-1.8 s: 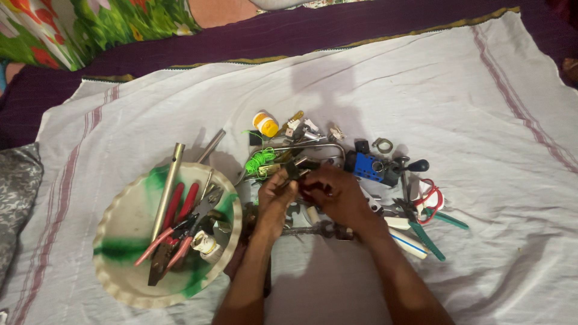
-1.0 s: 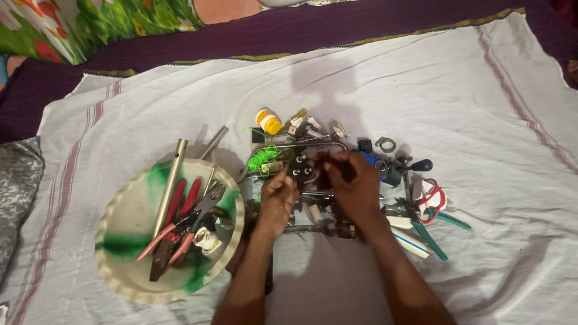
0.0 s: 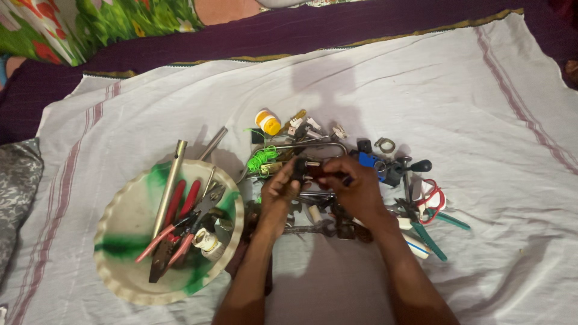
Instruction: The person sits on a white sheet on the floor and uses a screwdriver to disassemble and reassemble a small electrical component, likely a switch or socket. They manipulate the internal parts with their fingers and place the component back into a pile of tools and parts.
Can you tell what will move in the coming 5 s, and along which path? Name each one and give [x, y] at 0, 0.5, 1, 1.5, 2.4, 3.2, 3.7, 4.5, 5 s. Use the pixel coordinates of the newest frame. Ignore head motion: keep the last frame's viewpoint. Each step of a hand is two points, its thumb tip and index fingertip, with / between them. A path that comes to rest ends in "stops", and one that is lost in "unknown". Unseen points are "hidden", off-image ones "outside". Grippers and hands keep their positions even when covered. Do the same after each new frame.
black three-pin plug: [303, 169] [303, 172] [308, 174] [309, 173] [296, 166] [296, 169] [299, 168] [316, 167] [255, 196]
small dark red sanding pad: [317, 172] [307, 181] [316, 172] [330, 167] [311, 192] [315, 192] [317, 205] [331, 201] [288, 234]
left hand: [299, 182]/[293, 159] [305, 188]/[300, 162] [312, 194]/[306, 166] [302, 182]/[306, 164] [299, 181]/[291, 156] [303, 184]/[289, 160] [299, 182]/[286, 158] [303, 180]/[300, 159] [288, 180]/[315, 171]
right hand: [324, 178]/[325, 169] [314, 187]/[315, 174] [325, 172]/[319, 160] [340, 162]/[337, 150] [312, 185]/[310, 175] [309, 190]/[316, 182] [318, 188]/[323, 183] [319, 174]/[321, 173] [263, 211]/[266, 186]

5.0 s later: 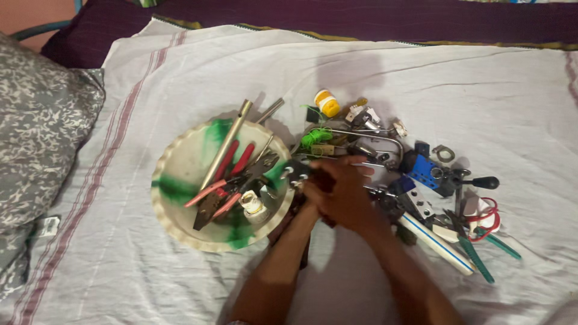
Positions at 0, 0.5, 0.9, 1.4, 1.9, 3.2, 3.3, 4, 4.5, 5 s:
black three-pin plug: [296, 172] [260, 184] [258, 191] stops
small dark red sanding pad: [327, 217] [367, 206] [399, 198] [436, 188] hidden [422, 205] [422, 204] [379, 199] [402, 178] [375, 166]
silver and navy lever valve: [417, 200] [417, 200] [417, 200] [417, 200] [417, 200] [400, 165] [400, 164] [357, 171] stops
left hand: [334, 164]/[363, 160] [358, 170]/[363, 160] [340, 162]/[363, 158] [329, 145]/[336, 137] [381, 202]/[376, 177] [357, 164]/[357, 149] [356, 164]/[359, 151] [339, 158]/[359, 158] stops
right hand: [306, 189]/[313, 165] [267, 195]/[268, 176] [305, 177]/[310, 161] [438, 158]/[433, 146] [420, 176]/[419, 172] [399, 168]/[405, 161] [398, 163]/[403, 154] [371, 168]/[366, 164] [408, 149]/[395, 142] [383, 163]/[395, 137]

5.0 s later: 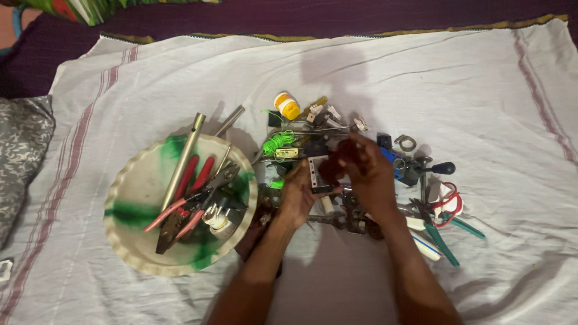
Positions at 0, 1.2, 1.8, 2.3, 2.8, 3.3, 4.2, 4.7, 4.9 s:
small dark red sanding pad: [336, 166] [334, 167] [341, 168] [334, 171] [336, 173] [339, 168] [343, 158] [350, 164] [346, 161]
left hand: [305, 160]/[323, 156] [312, 162]/[323, 161] [313, 165]/[325, 162] [312, 163]/[325, 161] [309, 160]/[325, 157] [312, 161]/[328, 163] [312, 162]/[329, 159] [317, 167]/[329, 160] [312, 165]/[328, 159]
right hand: [344, 162]/[352, 136] [329, 175]/[333, 159] [338, 175]/[344, 158] [335, 181]/[336, 163] [335, 184]/[335, 166] [337, 176]/[336, 158] [334, 168]/[340, 144] [335, 169]/[342, 151] [336, 167]/[340, 149]

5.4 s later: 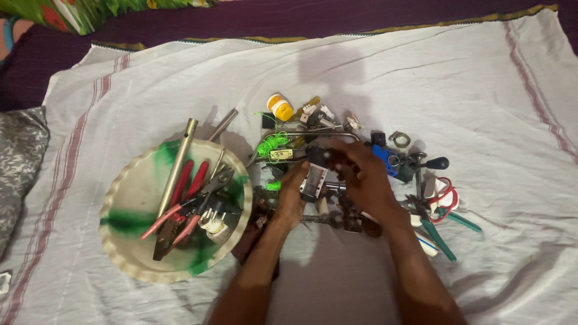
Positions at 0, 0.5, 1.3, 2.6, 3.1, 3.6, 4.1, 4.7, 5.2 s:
small dark red sanding pad: [339, 161] [337, 163] [347, 160] [337, 163] [335, 167] [324, 166] [325, 174] [325, 183] [324, 186]
left hand: [305, 164]/[317, 159] [316, 175]/[316, 160] [319, 179]/[315, 161] [297, 166]/[313, 162] stops
right hand: [340, 165]/[332, 141] [343, 165]/[336, 155] [355, 163]/[346, 153] [332, 174]/[333, 156] [334, 172]/[328, 157] [326, 176]/[320, 163] [322, 183]/[321, 162] [322, 187]/[319, 178] [320, 197]/[316, 184]

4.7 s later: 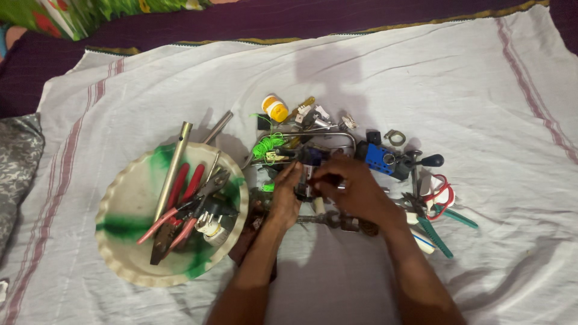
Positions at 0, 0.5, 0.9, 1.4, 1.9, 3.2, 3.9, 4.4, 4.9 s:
small dark red sanding pad: [322, 182] [321, 186] [322, 171] [321, 175] [323, 179] [322, 181] [328, 162] stops
left hand: [298, 163]/[310, 159] [299, 165]/[310, 161] [302, 164]/[310, 157] [303, 164]/[307, 155] [306, 166]/[310, 159] [289, 161]/[306, 161] [298, 173]/[311, 165] [317, 188]/[306, 153] [306, 180]/[309, 159]
right hand: [319, 187]/[316, 177] [317, 196]/[313, 183] [321, 184]/[318, 160] [320, 182]/[320, 166] [319, 185]/[321, 172] [318, 192]/[321, 179] [323, 171]/[329, 161] [326, 168]/[332, 160] [318, 170]/[325, 159]

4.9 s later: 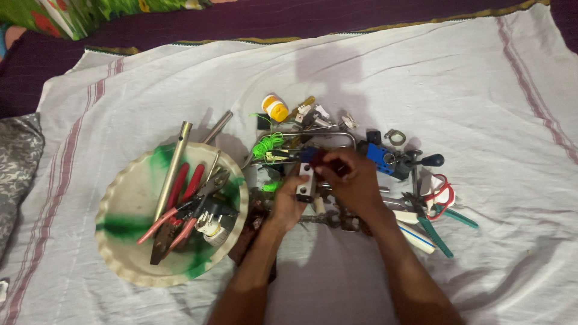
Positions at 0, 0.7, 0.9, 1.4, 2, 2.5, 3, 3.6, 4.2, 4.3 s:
small dark red sanding pad: [328, 163] [326, 162] [325, 168] [330, 160] [326, 168] [314, 173] [317, 176] [321, 175] [322, 170] [321, 179]
left hand: [306, 180]/[309, 159] [296, 166]/[305, 167] [291, 160]/[306, 166] [293, 164]/[307, 168] [293, 163]/[308, 168] [284, 161]/[301, 163] [294, 163]/[313, 164] stops
right hand: [318, 170]/[325, 159] [321, 172]/[325, 157] [321, 174]/[321, 162] [331, 166]/[330, 156] [325, 173]/[324, 162] [313, 186]/[311, 165] [317, 177]/[323, 166] [315, 177]/[320, 165] [316, 178]/[322, 161] [319, 186]/[320, 168]

